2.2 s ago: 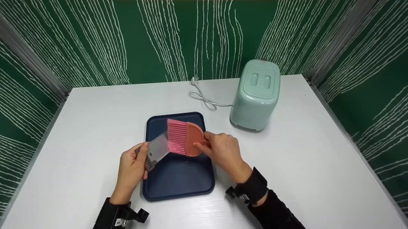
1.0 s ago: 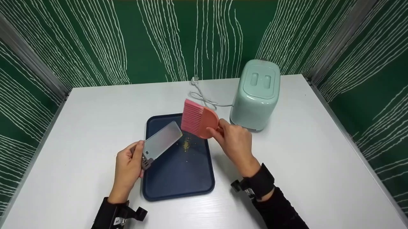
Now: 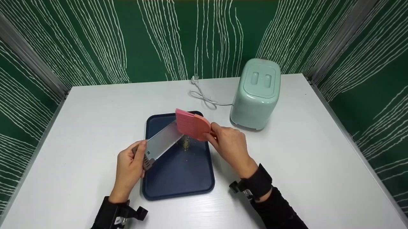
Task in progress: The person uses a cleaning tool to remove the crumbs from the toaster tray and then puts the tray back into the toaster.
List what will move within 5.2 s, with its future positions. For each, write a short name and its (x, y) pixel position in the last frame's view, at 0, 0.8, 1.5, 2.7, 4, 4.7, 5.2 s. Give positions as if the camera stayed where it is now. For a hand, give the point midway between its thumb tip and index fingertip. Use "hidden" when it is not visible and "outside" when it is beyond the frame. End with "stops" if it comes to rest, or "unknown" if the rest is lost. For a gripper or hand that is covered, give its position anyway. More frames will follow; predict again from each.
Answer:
pink and orange hand brush: (195, 126) (191, 137) (178, 174) (187, 163) (195, 147) (195, 144) (195, 143)
left hand: (157, 141) (157, 142) (161, 142) (162, 144) (169, 150) stops
right hand: (217, 133) (212, 144) (203, 171) (210, 163) (217, 151) (216, 150) (215, 148)

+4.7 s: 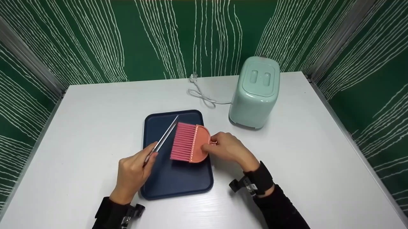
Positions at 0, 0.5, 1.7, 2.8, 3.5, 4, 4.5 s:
pink and orange hand brush: (194, 144) (193, 143) (193, 141) (193, 142) (188, 152) (187, 158) (183, 163)
right hand: (214, 149) (214, 148) (215, 147) (215, 148) (211, 156) (212, 159) (209, 162)

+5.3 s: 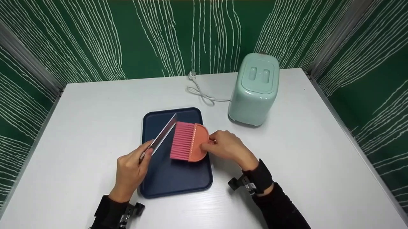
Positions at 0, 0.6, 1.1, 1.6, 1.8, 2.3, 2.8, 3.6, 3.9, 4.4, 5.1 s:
pink and orange hand brush: (193, 142) (182, 130) (179, 138) (179, 137) (174, 144) (197, 122) (195, 115) (195, 118) (195, 120) (196, 115) (191, 116)
metal toaster crumb tray: (161, 136) (150, 146) (149, 145) (148, 145) (147, 147) (157, 139) (159, 139) (158, 138) (159, 137) (159, 137) (160, 141)
left hand: (159, 144) (153, 140) stops
right hand: (217, 147) (202, 139) (201, 143) (200, 142) (198, 146) (218, 129) (216, 126) (217, 126) (217, 128) (217, 125) (210, 126)

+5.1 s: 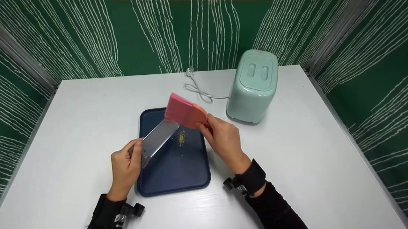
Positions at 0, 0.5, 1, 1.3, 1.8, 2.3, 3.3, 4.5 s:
pink and orange hand brush: (188, 113) (191, 117) (193, 111) (193, 115) (194, 117) (191, 113) (195, 115) (230, 138)
metal toaster crumb tray: (157, 139) (154, 134) (154, 134) (158, 135) (156, 133) (155, 133) (149, 132) (151, 129)
left hand: (151, 140) (147, 139) (148, 139) (152, 141) (149, 140) (149, 140) (139, 138) (140, 137)
right hand: (208, 123) (212, 126) (213, 123) (212, 125) (214, 126) (212, 124) (216, 125) (247, 146)

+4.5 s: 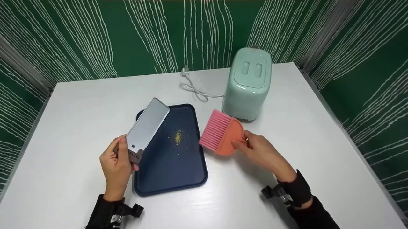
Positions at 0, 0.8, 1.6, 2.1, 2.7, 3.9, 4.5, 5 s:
pink and orange hand brush: (224, 134) (231, 158) (231, 162) stops
metal toaster crumb tray: (147, 128) (149, 128) (150, 126) (157, 123) (183, 123) (212, 124) (237, 137) (244, 145)
left hand: (137, 137) (141, 137) (145, 135) (157, 133) (185, 134) (213, 134) (221, 120) (230, 104)
right hand: (243, 142) (253, 165) (254, 168) (249, 155) (220, 146) (218, 137) (244, 149) (253, 159)

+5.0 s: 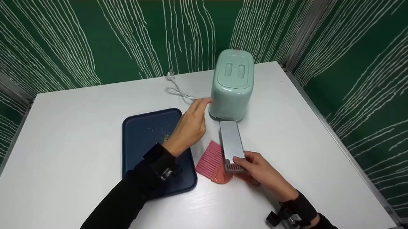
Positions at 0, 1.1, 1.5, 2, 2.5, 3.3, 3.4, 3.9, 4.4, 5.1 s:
metal toaster crumb tray: (232, 146) (230, 140) (228, 139) (226, 137) (226, 139) (224, 133) (225, 132) (224, 129) (223, 128) (224, 125)
left hand: (215, 106) (241, 86) stops
right hand: (241, 159) (237, 151) (235, 148) (232, 144) (232, 147) (230, 140) (230, 139) (229, 132) (231, 131) (231, 128)

